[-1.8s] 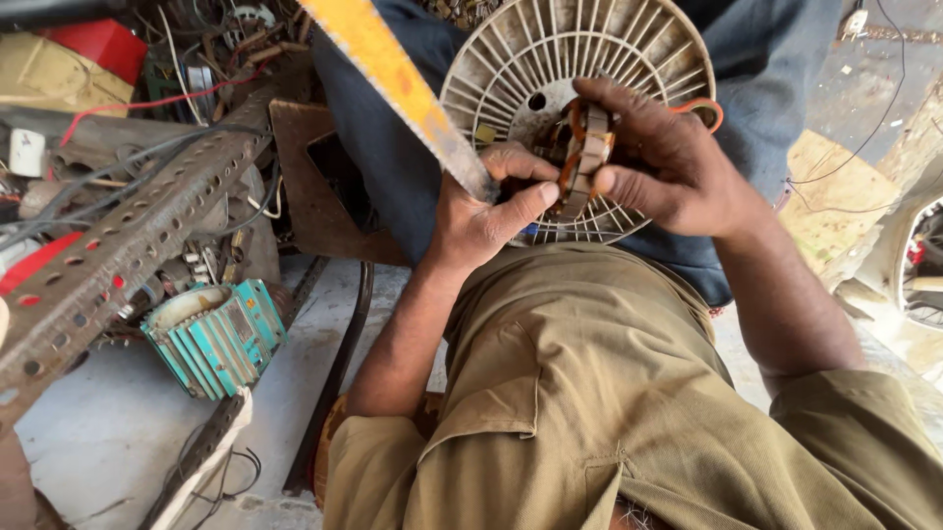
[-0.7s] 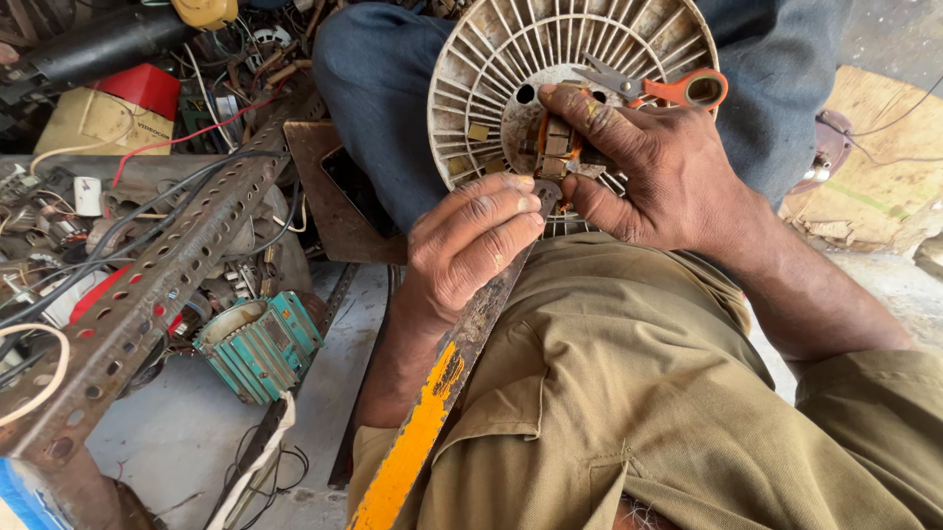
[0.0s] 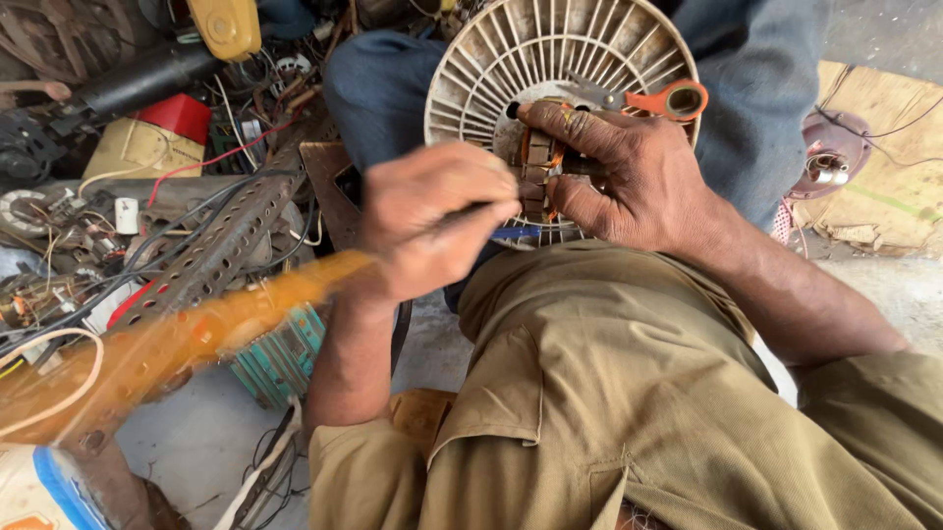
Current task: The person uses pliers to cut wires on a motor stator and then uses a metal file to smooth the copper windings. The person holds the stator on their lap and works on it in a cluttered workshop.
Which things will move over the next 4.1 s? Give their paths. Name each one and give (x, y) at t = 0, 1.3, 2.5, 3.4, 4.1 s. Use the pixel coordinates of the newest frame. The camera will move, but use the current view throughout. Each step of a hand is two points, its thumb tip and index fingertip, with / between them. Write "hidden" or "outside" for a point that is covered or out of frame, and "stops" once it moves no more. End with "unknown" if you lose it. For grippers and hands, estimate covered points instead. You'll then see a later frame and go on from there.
yellow hacksaw blade: (280, 302) (208, 150) (432, 66) (337, 277) (341, 303)
motor stator with copper windings: (538, 169) (541, 177) (536, 169) (562, 150) (553, 149)
left hand: (519, 190)/(511, 187) (463, 185)/(457, 178) (510, 191)/(514, 189) (561, 201)/(547, 184) (542, 199)/(539, 189)
right hand: (561, 182)/(533, 104) (554, 202)/(538, 112) (545, 202)/(538, 92) (576, 191)/(550, 85) (570, 180)/(553, 88)

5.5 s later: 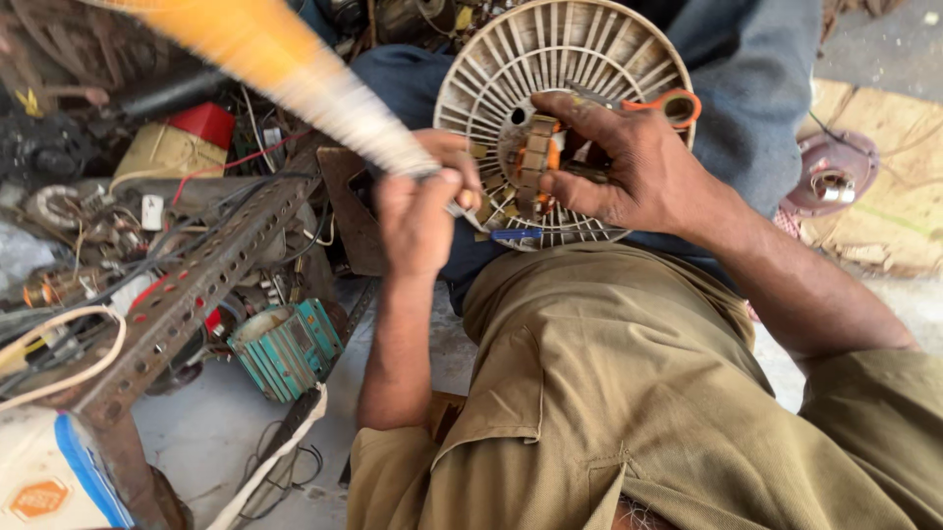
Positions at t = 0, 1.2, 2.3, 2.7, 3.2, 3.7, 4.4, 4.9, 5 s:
yellow hacksaw blade: (287, 71) (485, 81) (495, 60) (493, 59) (525, 60) (276, 170) (335, 315) (327, 173) (334, 157)
motor stator with copper windings: (536, 162) (538, 166) (549, 163) (614, 217) (606, 225) (546, 157) stops
left hand: (462, 171)/(472, 157) (514, 183)/(516, 183) (512, 175)/(517, 169) (462, 168)/(439, 150) (470, 174)/(446, 150) (423, 211)/(412, 193) (462, 194)/(461, 179) (508, 202)/(517, 171) (510, 203)/(520, 172)
right hand: (552, 184)/(542, 94) (554, 200)/(537, 106) (579, 173)/(553, 108) (692, 156)/(596, 142) (669, 184)/(598, 161) (571, 183)/(548, 86) (563, 164)/(536, 95) stops

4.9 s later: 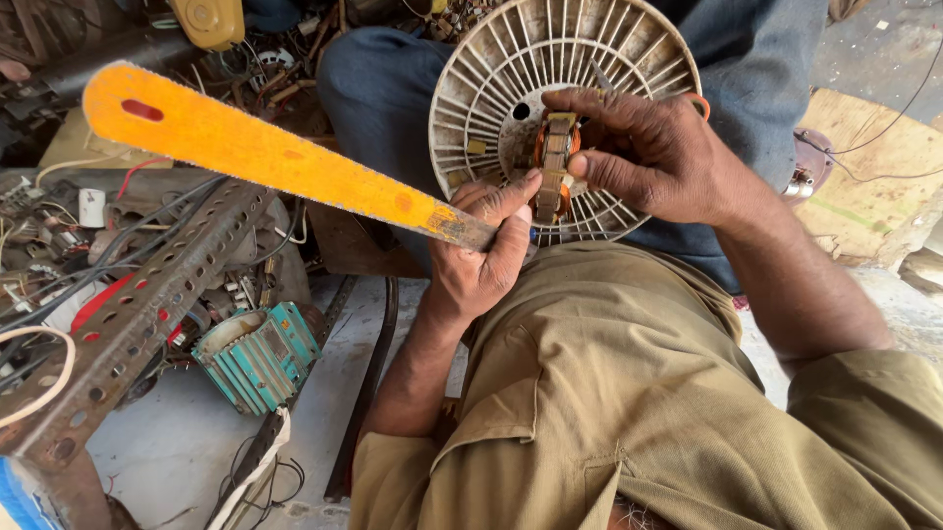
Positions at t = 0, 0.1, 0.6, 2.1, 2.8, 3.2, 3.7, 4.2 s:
yellow hacksaw blade: (324, 177) (331, 159) (274, 141) hidden (342, 310) (293, 264) (303, 275) (364, 275)
motor stator with copper windings: (556, 166) (556, 169) (563, 172) (569, 212) (560, 194) (558, 179) (546, 173) (558, 191)
left hand: (518, 209)/(532, 178) (520, 211)/(534, 179) (399, 191)/(461, 178) (443, 222)/(442, 212) (484, 224)/(474, 218) (524, 207)/(514, 183) (540, 218)/(533, 200) (527, 233)/(535, 216)
right hand: (577, 168)/(555, 99) (577, 167)/(554, 101) (588, 176)/(559, 106) (588, 208)/(555, 139) (568, 215)/(547, 135) (575, 198)/(552, 110) (563, 199)/(540, 113) (568, 220)/(552, 142)

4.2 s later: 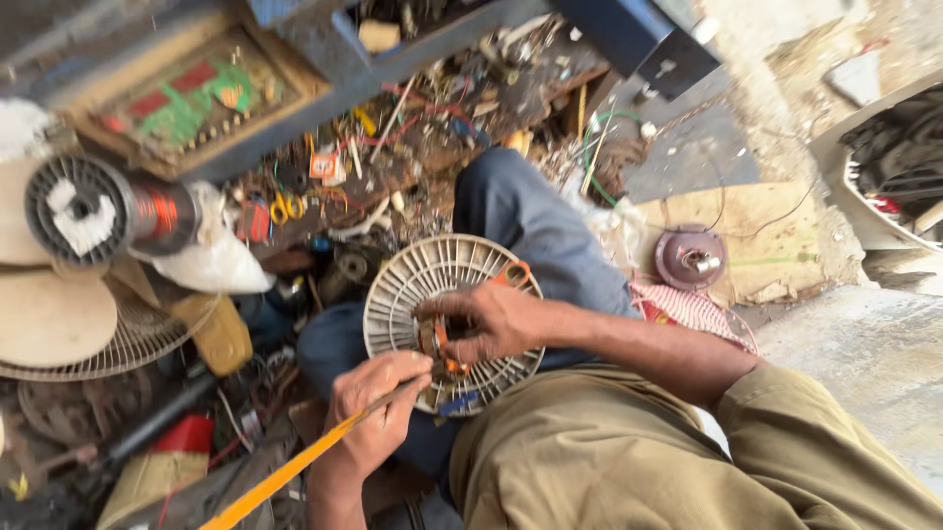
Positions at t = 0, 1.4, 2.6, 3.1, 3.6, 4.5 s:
yellow hacksaw blade: (309, 456) outside (306, 314) (339, 328) (253, 440) (269, 492)
motor stator with copper windings: (436, 339) (428, 323) (434, 341) (452, 350) (454, 354) (447, 329)
left hand: (425, 376)/(420, 362) (434, 388)/(427, 374) (428, 351)/(425, 350) (429, 365)/(440, 361) (344, 395)/(372, 369) (400, 390)/(389, 385)
right hand: (451, 354)/(419, 310) (441, 333)/(412, 287) (455, 347)/(422, 303) (473, 375)/(430, 326) (474, 385)/(431, 316) (466, 344)/(434, 296)

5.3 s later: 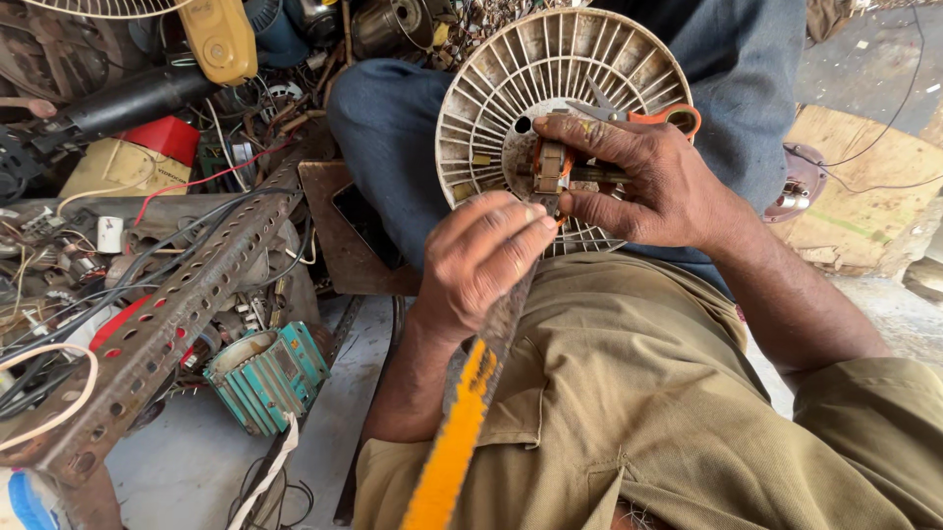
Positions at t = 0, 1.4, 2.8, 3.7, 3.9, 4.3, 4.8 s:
yellow hacksaw blade: (471, 397) (367, 335) (491, 349) (404, 96) (402, 103) (290, 125) (233, 210)
left hand: (547, 244)/(553, 218) (555, 207)/(559, 200) (565, 194)/(566, 191) (532, 187)/(526, 179) (536, 185)/(531, 176) (449, 185)/(490, 176) (505, 223)/(480, 178)
right hand: (574, 204)/(552, 119) (566, 202)/(550, 119) (572, 192)/(548, 114) (578, 198)/(550, 97) (575, 194)/(548, 105) (574, 186)/(554, 114) (571, 186)/(553, 111)

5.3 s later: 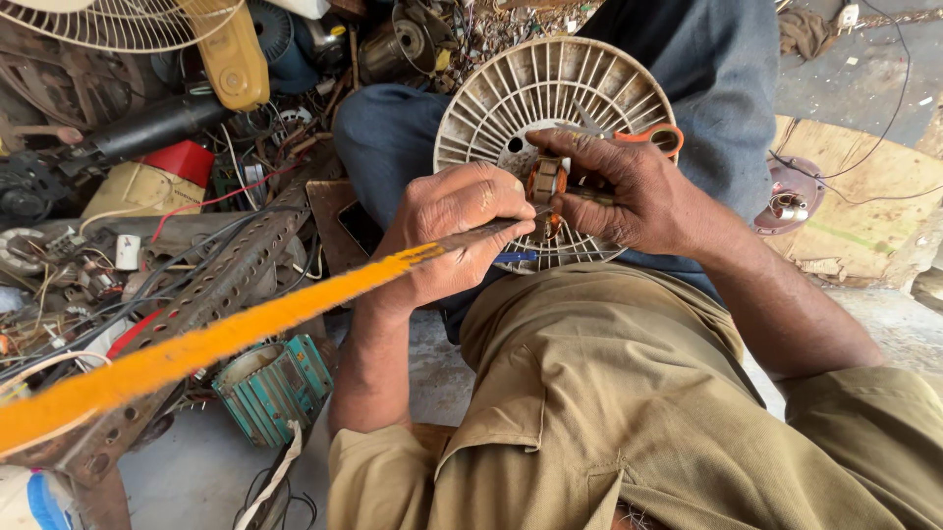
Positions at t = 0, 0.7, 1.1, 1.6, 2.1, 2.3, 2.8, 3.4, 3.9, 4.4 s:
yellow hacksaw blade: (317, 299) (399, 330) (444, 394) (478, 399) (333, 149) (368, 135) (367, 108) (309, 293) (478, 195) (484, 172)
motor stator with copper windings: (547, 194) (548, 219) (543, 231) (542, 238) (540, 243) (537, 230) (542, 234) (549, 234) (548, 203) (548, 218)
left hand: (530, 227)/(519, 212) (521, 251)/(527, 237) (524, 288)/(527, 273) (526, 306)/(544, 275) (486, 231)/(500, 220) (511, 234)/(506, 219) (518, 228)/(512, 225) (469, 241)/(476, 224) (537, 233)/(517, 202) (540, 253)/(517, 219)
right hand: (559, 208)/(539, 136) (560, 227)/(542, 160) (555, 242)/(538, 170) (553, 249)/(537, 177) (550, 253)/(535, 180) (554, 250)/(539, 177) (555, 250)/(537, 173) (552, 244)/(537, 162) (599, 221)/(585, 119) (678, 144)/(703, 0)

